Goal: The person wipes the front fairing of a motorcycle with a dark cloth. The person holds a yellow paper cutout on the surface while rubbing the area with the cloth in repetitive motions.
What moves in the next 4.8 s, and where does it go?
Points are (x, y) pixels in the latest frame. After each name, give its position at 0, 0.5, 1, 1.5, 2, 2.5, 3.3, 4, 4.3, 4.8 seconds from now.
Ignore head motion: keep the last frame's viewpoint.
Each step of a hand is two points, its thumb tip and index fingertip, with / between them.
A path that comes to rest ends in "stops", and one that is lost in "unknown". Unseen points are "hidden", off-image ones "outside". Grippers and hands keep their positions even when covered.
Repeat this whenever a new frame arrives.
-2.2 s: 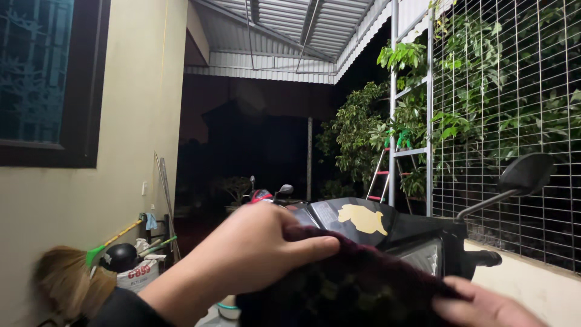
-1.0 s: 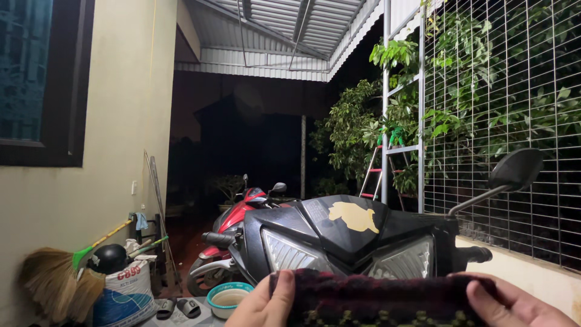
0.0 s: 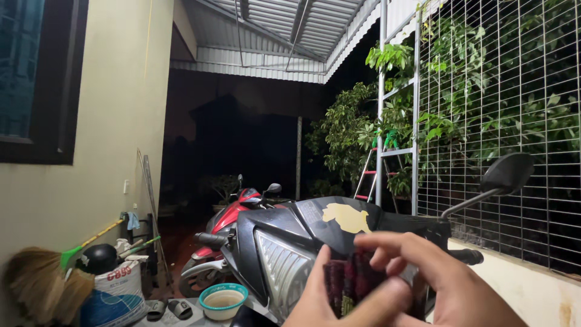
dark maroon patterned cloth: (356, 283) (387, 264) (358, 236) (333, 232) (332, 257) (337, 249) (325, 216) (335, 254) (321, 214) (332, 232)
left hand: (384, 266)/(357, 245) (363, 253)/(350, 235) (280, 213)/(281, 213) (275, 220)/(283, 209) (278, 220)/(283, 210) (278, 220)/(284, 209) (277, 221)/(284, 210) (274, 221)/(285, 209) (279, 222)/(284, 210) (284, 221)/(283, 209)

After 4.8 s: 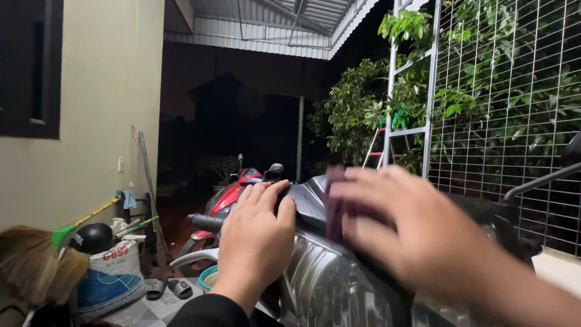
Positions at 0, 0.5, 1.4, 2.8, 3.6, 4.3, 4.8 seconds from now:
dark maroon patterned cloth: (356, 211) (356, 234) (344, 210) (362, 186) (333, 187) (313, 225) (340, 226)
left hand: (290, 197)/(288, 182) (286, 195)/(285, 181) (283, 196)/(282, 182) (272, 196)/(281, 180) stops
right hand: (351, 223)/(336, 189) (352, 248)/(341, 202) (326, 221)/(320, 182) (333, 206)/(333, 180) (309, 194)/(310, 196) (308, 240)/(292, 211) (328, 242)/(314, 209)

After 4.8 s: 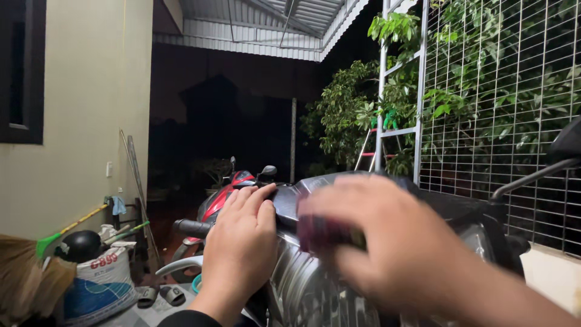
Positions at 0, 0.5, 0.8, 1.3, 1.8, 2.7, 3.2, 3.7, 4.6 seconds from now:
dark maroon patterned cloth: (331, 229) (366, 252) (348, 177) (312, 190) (337, 186) (366, 190) (340, 188) (353, 200) (347, 215)
right hand: (319, 244)/(305, 212) (348, 265)/(331, 220) (327, 178)/(324, 184) (291, 198)/(286, 188) (317, 193)/(318, 193) (351, 165)/(349, 176) (317, 176)/(323, 180) (330, 173)/(329, 184) (332, 208)/(321, 187)

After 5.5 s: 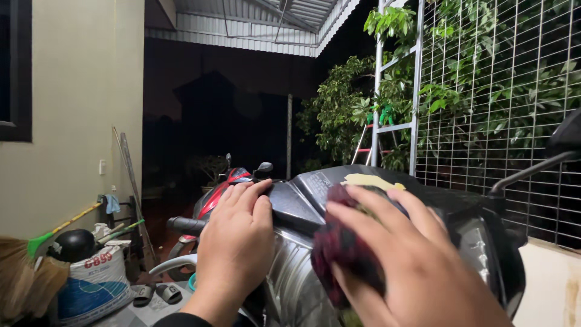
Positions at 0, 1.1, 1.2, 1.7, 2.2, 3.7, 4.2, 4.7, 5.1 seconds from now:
dark maroon patterned cloth: (350, 250) (324, 221) (296, 209) (364, 198) (355, 193) (354, 192) (333, 182) (334, 185) (341, 183)
left hand: (262, 199)/(271, 185) (255, 203)/(261, 187) stops
right hand: (336, 264)/(329, 205) (308, 217)/(291, 192) (286, 190)/(287, 187) (350, 171)/(347, 186) (343, 172)/(343, 186) (327, 221)/(341, 148) (314, 198)/(317, 155) (316, 189)/(335, 171) (330, 176)/(330, 159)

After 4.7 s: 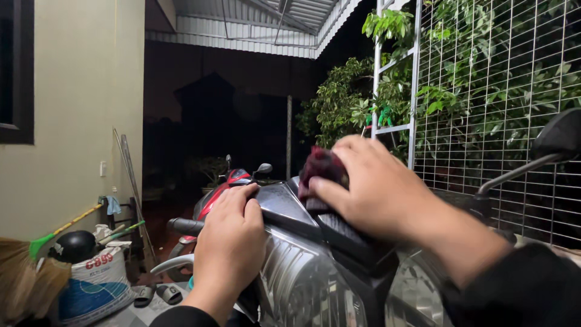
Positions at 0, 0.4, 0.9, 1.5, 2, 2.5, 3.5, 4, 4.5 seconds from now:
dark maroon patterned cloth: (329, 183) (335, 181) (329, 186) (280, 195) (323, 195) (356, 202) (337, 228) (316, 226) (317, 228)
right hand: (311, 187)/(330, 170) (325, 175)/(325, 158) (316, 183)/(311, 171) (266, 213)/(278, 193) (313, 218)/(307, 205) (353, 202)/(346, 182) (334, 227)/(315, 206) (309, 222)/(296, 219) (312, 227)/(296, 214)

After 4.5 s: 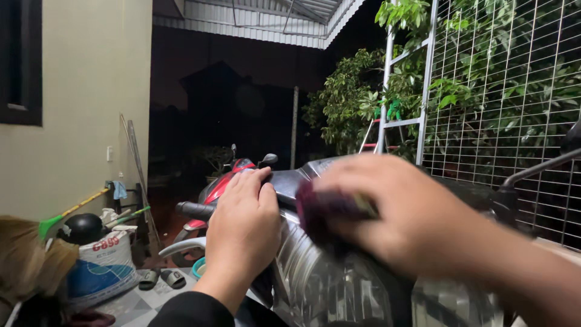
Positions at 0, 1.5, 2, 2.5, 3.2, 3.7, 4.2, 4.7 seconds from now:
dark maroon patterned cloth: (334, 213) (363, 212) (373, 219) (364, 222) (326, 170) (331, 162) (338, 159) (339, 164)
left hand: (267, 185)/(271, 170) (266, 185)/(273, 170) (318, 192)/(321, 162) (295, 195)/(310, 171) (290, 195)/(296, 172) (289, 195)/(301, 174) stops
right hand: (330, 212)/(311, 199) (353, 206)/(336, 186) (359, 222)/(345, 193) (353, 224)/(333, 198) (320, 167)/(310, 157) (326, 162)/(313, 155) (336, 162)/(321, 158) (337, 166)/(320, 163)

